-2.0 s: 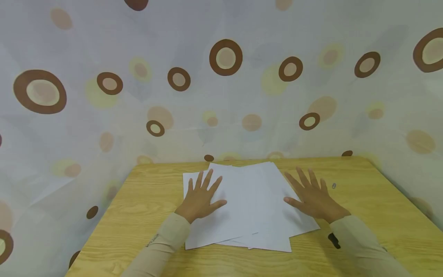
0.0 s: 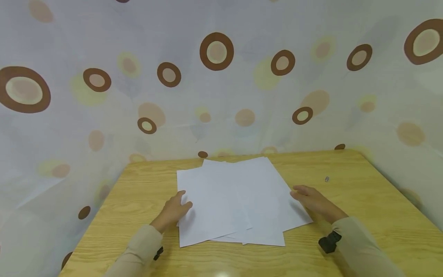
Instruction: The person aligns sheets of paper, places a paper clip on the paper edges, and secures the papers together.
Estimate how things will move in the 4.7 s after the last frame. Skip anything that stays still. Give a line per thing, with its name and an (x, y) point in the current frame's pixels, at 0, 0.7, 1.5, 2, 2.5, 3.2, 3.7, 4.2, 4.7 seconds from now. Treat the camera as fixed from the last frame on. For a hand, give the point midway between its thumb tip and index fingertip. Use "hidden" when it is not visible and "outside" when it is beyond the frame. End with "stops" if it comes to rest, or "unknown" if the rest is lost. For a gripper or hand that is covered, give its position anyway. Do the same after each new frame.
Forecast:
left hand: (194, 194) (194, 193) (205, 196) (206, 198) (206, 201) (211, 203) (212, 202) stops

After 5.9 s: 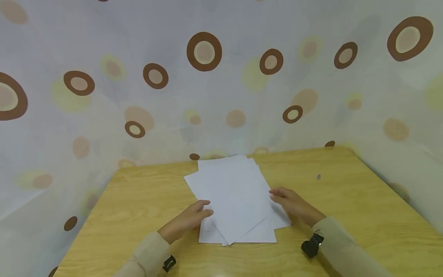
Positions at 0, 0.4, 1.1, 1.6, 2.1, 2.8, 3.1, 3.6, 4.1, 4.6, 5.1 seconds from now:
stack of white paper sheets: (236, 199) (237, 200) (236, 200) (237, 202) (238, 202) (241, 203) (241, 202) (238, 196) (234, 194) (236, 188) (238, 184)
left hand: (217, 203) (219, 205) (214, 197) (215, 196) (217, 198) (221, 201) (221, 201) (207, 195) (210, 192) (213, 189) (216, 183)
right hand: (274, 191) (272, 193) (272, 183) (271, 187) (271, 188) (272, 197) (271, 196) (270, 191) (268, 190) (270, 185) (272, 179)

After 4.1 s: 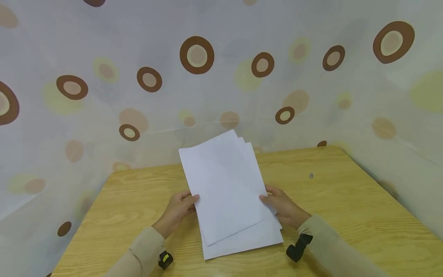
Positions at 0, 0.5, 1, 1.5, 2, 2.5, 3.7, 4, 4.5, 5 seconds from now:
stack of white paper sheets: (228, 194) (230, 188) (232, 184) (234, 169) (233, 151) (233, 161) (236, 162) (236, 167) (236, 165) (234, 171)
left hand: (205, 192) (207, 189) (210, 184) (208, 173) (208, 164) (210, 172) (211, 173) (213, 177) stops
right hand: (262, 189) (264, 184) (265, 179) (269, 169) (270, 163) (266, 172) (268, 175) (266, 179) (268, 176) (266, 181)

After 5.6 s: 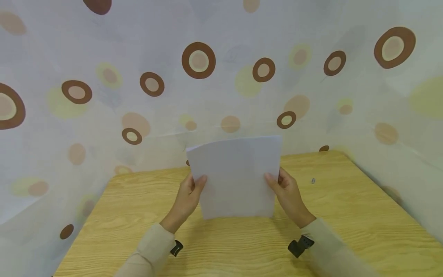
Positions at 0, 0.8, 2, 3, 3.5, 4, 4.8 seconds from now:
left hand: (212, 172) (215, 167) (217, 162) (212, 160) (216, 159) (219, 161) (225, 184)
right hand: (269, 170) (265, 169) (265, 167) (266, 166) (264, 165) (263, 167) (259, 178)

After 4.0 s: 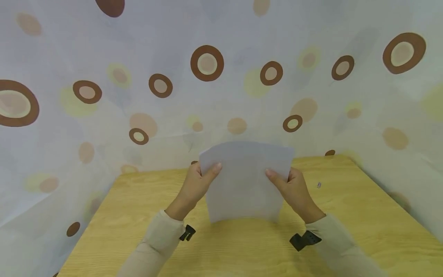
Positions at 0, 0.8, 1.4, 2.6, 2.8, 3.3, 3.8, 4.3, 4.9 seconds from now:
left hand: (226, 163) (230, 186) (223, 175) (206, 153) (206, 152) (207, 156) (208, 159) (211, 162) (208, 152)
right hand: (270, 170) (265, 180) (267, 179) (278, 162) (277, 162) (272, 166) (271, 167) (270, 165) (270, 175)

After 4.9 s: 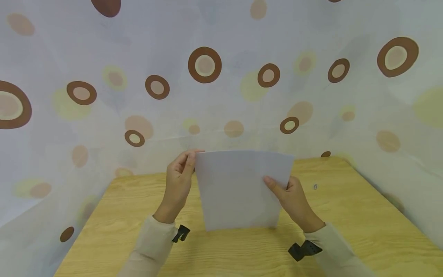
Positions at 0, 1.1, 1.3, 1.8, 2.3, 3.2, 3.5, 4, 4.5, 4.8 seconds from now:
left hand: (206, 154) (219, 169) (220, 169) (221, 170) (222, 169) (222, 170) (222, 169) (222, 170) (222, 172) (222, 174)
right hand: (268, 176) (280, 191) (306, 187) (316, 191) (315, 188) (313, 197) (311, 204) (307, 218) (306, 230) (305, 237)

